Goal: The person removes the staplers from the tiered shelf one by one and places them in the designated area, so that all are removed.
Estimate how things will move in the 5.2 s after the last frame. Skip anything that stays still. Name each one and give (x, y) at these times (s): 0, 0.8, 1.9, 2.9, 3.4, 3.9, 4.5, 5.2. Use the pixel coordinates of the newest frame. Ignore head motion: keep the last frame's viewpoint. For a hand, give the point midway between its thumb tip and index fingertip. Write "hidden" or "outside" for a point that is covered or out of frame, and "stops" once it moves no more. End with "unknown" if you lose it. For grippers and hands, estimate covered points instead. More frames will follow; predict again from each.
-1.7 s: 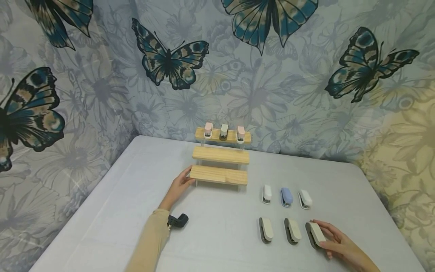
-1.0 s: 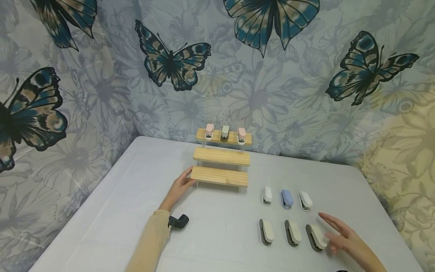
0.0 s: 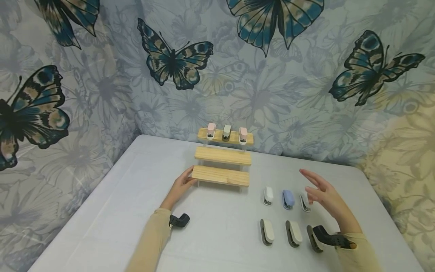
pink stapler: (243, 135) (243, 135) (243, 135) (243, 136) (245, 138) (248, 144) (257, 166) (273, 220)
right hand: (312, 180) (277, 147) (252, 131) (250, 132) (254, 135) (255, 141) (263, 163) (280, 219)

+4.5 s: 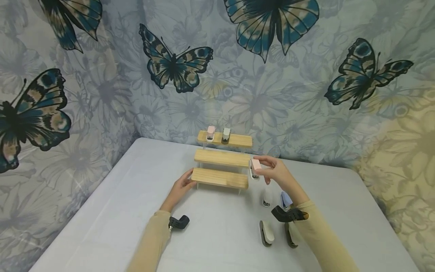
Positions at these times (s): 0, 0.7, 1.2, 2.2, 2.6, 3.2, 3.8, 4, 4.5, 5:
pink stapler: (256, 168) (272, 220) (270, 260) (274, 266) stops
right hand: (262, 164) (279, 218) (279, 256) (283, 265) (282, 266) (283, 267) (283, 219) (278, 196) (263, 163) (246, 143)

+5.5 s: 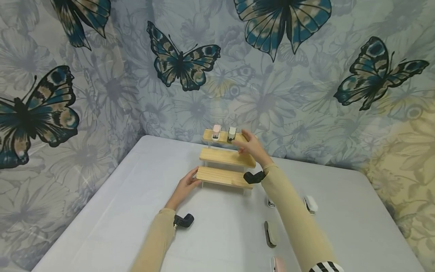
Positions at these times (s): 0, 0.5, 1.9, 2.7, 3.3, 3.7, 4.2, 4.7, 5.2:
beige and grey stapler: (232, 134) (232, 134) (236, 139) (243, 157) (264, 179) (285, 209) (304, 248) (313, 271) outside
right hand: (245, 135) (239, 132) (243, 138) (253, 156) (272, 176) (295, 207) (313, 247) (326, 268) (326, 268)

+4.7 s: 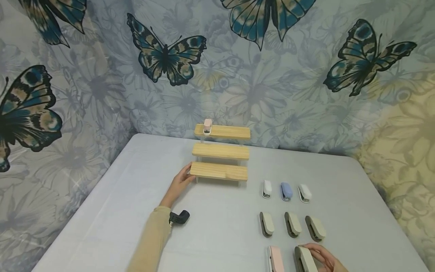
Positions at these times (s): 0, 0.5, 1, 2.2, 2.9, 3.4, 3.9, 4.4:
right hand: (318, 254) (319, 255) (316, 256) (315, 264) (307, 222) (294, 194) (262, 165) (246, 135)

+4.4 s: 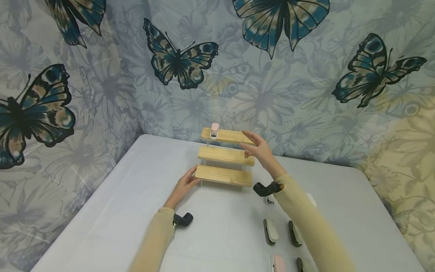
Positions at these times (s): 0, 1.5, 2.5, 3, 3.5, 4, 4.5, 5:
pink stapler: (215, 131) (215, 129) (215, 131) (217, 134) (234, 150) (261, 172) (293, 197) (321, 234)
right hand: (252, 141) (224, 129) (220, 129) (222, 134) (242, 148) (272, 172) (305, 199) (331, 234)

